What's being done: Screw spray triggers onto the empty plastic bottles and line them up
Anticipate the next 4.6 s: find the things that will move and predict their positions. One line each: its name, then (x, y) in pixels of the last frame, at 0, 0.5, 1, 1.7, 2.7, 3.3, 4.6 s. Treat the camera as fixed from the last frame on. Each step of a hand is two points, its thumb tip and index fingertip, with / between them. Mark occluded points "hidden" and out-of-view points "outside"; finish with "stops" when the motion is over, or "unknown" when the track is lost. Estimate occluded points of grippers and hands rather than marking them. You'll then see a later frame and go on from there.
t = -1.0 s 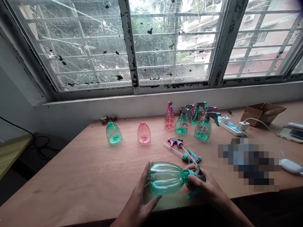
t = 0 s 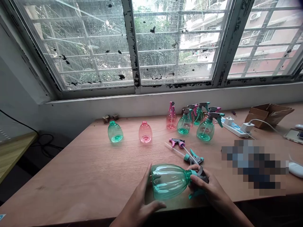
left hand: (164, 204)/(153, 164) (162, 202)/(151, 164) (162, 202)/(151, 163) (163, 203)/(151, 163) (161, 199)/(150, 163) (162, 204)/(148, 162) (161, 195)/(150, 162)

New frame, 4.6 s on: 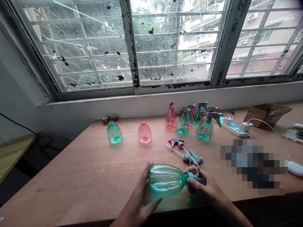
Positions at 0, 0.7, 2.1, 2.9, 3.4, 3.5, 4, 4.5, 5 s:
green plastic bottle: (167, 180) (164, 180) (167, 174) stops
left hand: (160, 196)/(149, 163) (159, 194)/(149, 163) (157, 189)/(152, 163) (150, 180)/(147, 168) (153, 183)/(154, 167) (152, 182)/(152, 166) (153, 183)/(154, 167) (154, 185)/(155, 176) (155, 185)/(155, 178)

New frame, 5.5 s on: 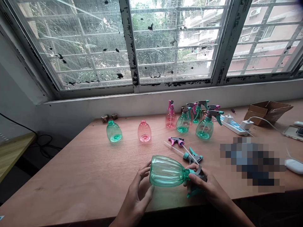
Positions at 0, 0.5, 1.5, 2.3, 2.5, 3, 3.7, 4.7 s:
left hand: (155, 185)/(155, 168) (155, 187)/(155, 170) (154, 184)/(155, 170) (154, 184)/(154, 171) (156, 186)/(154, 170) (160, 193)/(154, 173) (156, 188)/(155, 176) (154, 185)/(155, 169)

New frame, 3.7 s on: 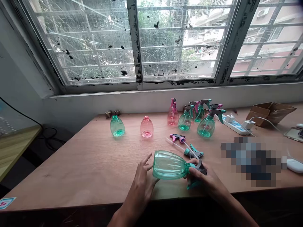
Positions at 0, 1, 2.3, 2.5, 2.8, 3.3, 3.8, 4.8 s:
green plastic bottle: (170, 165) (168, 166) (190, 131) (194, 127) (194, 129) stops
grey and teal spray trigger: (198, 170) (197, 172) (227, 131) (212, 116) (205, 113) (203, 115) stops
green plastic bottle: (117, 127) (117, 127) (117, 127) (117, 127) (117, 127) (117, 127) (117, 127) (148, 166)
grey and teal spray trigger: (194, 154) (194, 154) (194, 154) (194, 154) (194, 154) (194, 154) (196, 167) (222, 171)
left hand: (157, 178)/(157, 166) (156, 175)/(157, 160) (164, 198)/(158, 163) (163, 194)/(159, 162) (165, 198)/(165, 168) (169, 195)/(175, 195) (159, 151)/(157, 137) (152, 172)/(142, 153)
right hand: (189, 168)/(188, 168) (187, 169)/(185, 168) (219, 134)/(220, 128) (206, 117)/(209, 112) (198, 115)/(202, 110) (192, 141)/(196, 129) (198, 174)/(195, 160) (226, 173)/(220, 165)

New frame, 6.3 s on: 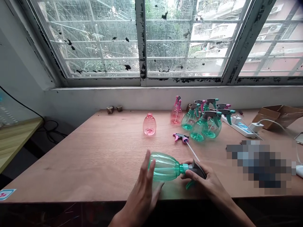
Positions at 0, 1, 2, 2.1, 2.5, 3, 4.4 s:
green plastic bottle: (165, 167) (165, 168) (167, 169) (168, 169) (167, 171) stops
left hand: (157, 179)/(154, 158) (160, 181)/(149, 149) (160, 185)/(153, 154) (159, 185)/(150, 151) (161, 185)/(148, 151) (162, 189)/(148, 151) (161, 190)/(151, 153)
right hand: (185, 169)/(183, 166) (185, 175)/(184, 166) stops

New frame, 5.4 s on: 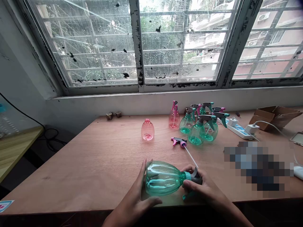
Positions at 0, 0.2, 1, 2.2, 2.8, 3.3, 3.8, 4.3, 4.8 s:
left hand: (161, 199)/(146, 158) (157, 193)/(145, 158) (158, 196)/(146, 158) (157, 196)/(149, 161) (158, 196)/(144, 157) (159, 200)/(146, 158) (159, 199)/(146, 159) (158, 197)/(147, 159) (158, 194)/(146, 158)

